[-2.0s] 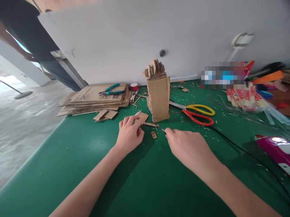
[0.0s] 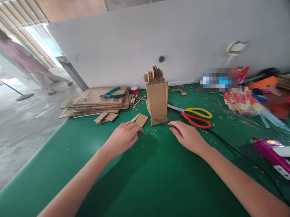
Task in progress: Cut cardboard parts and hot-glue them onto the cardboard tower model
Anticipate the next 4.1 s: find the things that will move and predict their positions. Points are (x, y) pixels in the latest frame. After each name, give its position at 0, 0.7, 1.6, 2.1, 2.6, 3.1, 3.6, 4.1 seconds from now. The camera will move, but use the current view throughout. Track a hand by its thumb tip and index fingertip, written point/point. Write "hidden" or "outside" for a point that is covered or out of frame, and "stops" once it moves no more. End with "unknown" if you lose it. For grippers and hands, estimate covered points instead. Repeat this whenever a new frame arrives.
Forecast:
metal craft knife: (165, 124) (163, 136) stops
small printed cardboard rectangle: (141, 132) (152, 135) (154, 136) stops
left hand: (136, 133)/(142, 133) (151, 131)/(156, 135) stops
right hand: (172, 129)/(169, 126) (167, 136)/(172, 139) stops

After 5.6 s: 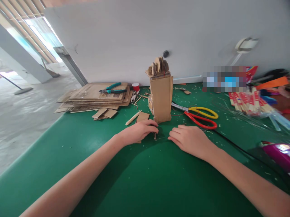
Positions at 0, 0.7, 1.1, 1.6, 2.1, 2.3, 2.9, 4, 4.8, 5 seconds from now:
metal craft knife: (165, 139) (167, 139) (174, 126) (174, 123) (175, 125) (174, 121) (176, 125) (179, 120) (176, 125) (176, 125)
small printed cardboard rectangle: (155, 136) (156, 135) (156, 126) (161, 123) (166, 126) (172, 133) (169, 128) (175, 131) (166, 125) (167, 127)
left hand: (151, 130)/(158, 134) (151, 130)/(159, 134) (153, 125)/(157, 129) (164, 129)/(163, 124) (169, 130)/(166, 130) (176, 137)/(171, 140) (172, 131)/(167, 134) (179, 137)/(178, 140) (170, 127)/(167, 132) (171, 129)/(168, 133)
right hand: (170, 137)/(176, 140) (172, 137)/(179, 140) (179, 130)/(179, 131) (182, 126)/(177, 124) (179, 127)/(179, 132) (179, 124)/(179, 130) (181, 127)/(179, 132) (183, 123)/(181, 128) (182, 126)/(180, 131) (181, 126)/(180, 131)

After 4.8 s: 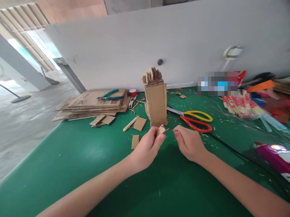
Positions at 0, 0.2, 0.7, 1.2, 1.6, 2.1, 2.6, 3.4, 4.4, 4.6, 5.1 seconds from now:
metal craft knife: (170, 130) (171, 129) (168, 125) (179, 123) (181, 123) (177, 125) hidden hidden hidden hidden (171, 129)
small printed cardboard rectangle: (161, 131) (162, 132) (175, 144) (163, 134) (160, 133) (163, 139) (160, 136) (155, 132) (142, 131) (146, 132) (146, 132)
small plain cardboard rectangle: (135, 142) (135, 142) (135, 142) (135, 142) (135, 142) (135, 142) (135, 142) hidden (136, 139) (139, 143) (139, 147)
left hand: (163, 132)/(162, 137) (164, 135)/(163, 139) (180, 151)/(173, 155) (167, 138)/(164, 137) (164, 137)/(161, 137) (167, 144)/(166, 139) (166, 140)/(162, 143) (160, 136)/(160, 133) (139, 148)/(134, 139) (140, 151)/(141, 139) (152, 124)/(147, 119)
right hand: (176, 131)/(175, 136) (175, 131)/(175, 136) (173, 127)/(175, 133) (171, 134)/(168, 132) (171, 133)/(171, 136) (170, 133)/(168, 136) (168, 132)/(165, 134) (167, 130)/(165, 131) (168, 129)/(168, 129) (169, 129)/(171, 133) (179, 131)/(174, 132)

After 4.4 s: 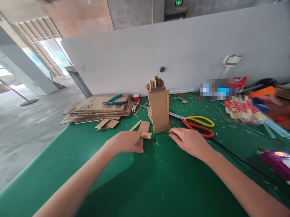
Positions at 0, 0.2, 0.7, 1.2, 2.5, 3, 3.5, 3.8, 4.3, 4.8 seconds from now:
metal craft knife: hidden hidden (174, 134) (180, 129) (186, 129) (189, 114) (181, 126) (180, 123) (179, 124) (185, 123)
small plain cardboard rectangle: (140, 143) (143, 147) (143, 151) stops
cardboard panel with SF print: (159, 112) (159, 112) (159, 112) (153, 111) (87, 129) (89, 135) (92, 141) (84, 141) stops
left hand: (143, 152)/(138, 143) (144, 155)/(145, 143) (155, 129)/(151, 124) (149, 123)/(151, 120) (70, 133)/(73, 135) unknown
right hand: (171, 134)/(171, 134) (172, 134)/(173, 137) (181, 136)/(176, 137) (188, 134)/(187, 135) (188, 131)/(188, 132) (189, 120)/(187, 119) (183, 127)/(183, 127) (182, 125)/(183, 125) (180, 127)/(179, 126) (188, 126)/(185, 123)

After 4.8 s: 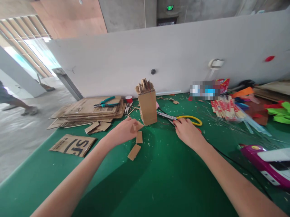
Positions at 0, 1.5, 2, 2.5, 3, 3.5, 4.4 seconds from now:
metal craft knife: (173, 124) (180, 137) stops
square cardboard piece: (138, 127) (149, 127) (149, 127) (149, 127) (149, 127) (149, 127) (153, 126)
red and yellow scissors: (181, 121) (179, 121) (183, 118) (197, 113) (194, 115) (191, 114) (191, 114)
left hand: (136, 132)/(139, 128) (173, 128)/(172, 128) (170, 123)/(169, 126) (173, 128)/(170, 126) (173, 134)/(172, 129) (152, 132)/(153, 132) (147, 131)/(146, 131)
right hand: (177, 126)/(174, 123) (180, 128)/(185, 116) (182, 127)/(189, 109) (195, 119)/(206, 110) (194, 118)/(202, 113) (172, 124)/(172, 125) (170, 113)/(169, 113)

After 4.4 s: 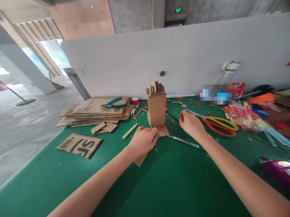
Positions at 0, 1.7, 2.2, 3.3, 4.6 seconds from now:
square cardboard piece: (162, 131) (161, 132) (155, 131) (152, 125) (155, 125)
pink hot glue gun: hidden (190, 101) (211, 114) (183, 135) (171, 145)
left hand: (156, 136)/(155, 136) (156, 138)/(154, 136) (150, 135)/(149, 133) (149, 128)/(149, 129) (151, 130)/(154, 130)
right hand: (181, 117)/(179, 117) (182, 107)/(183, 105) (195, 117)/(196, 116) (174, 138)/(174, 141) (165, 149)/(173, 154)

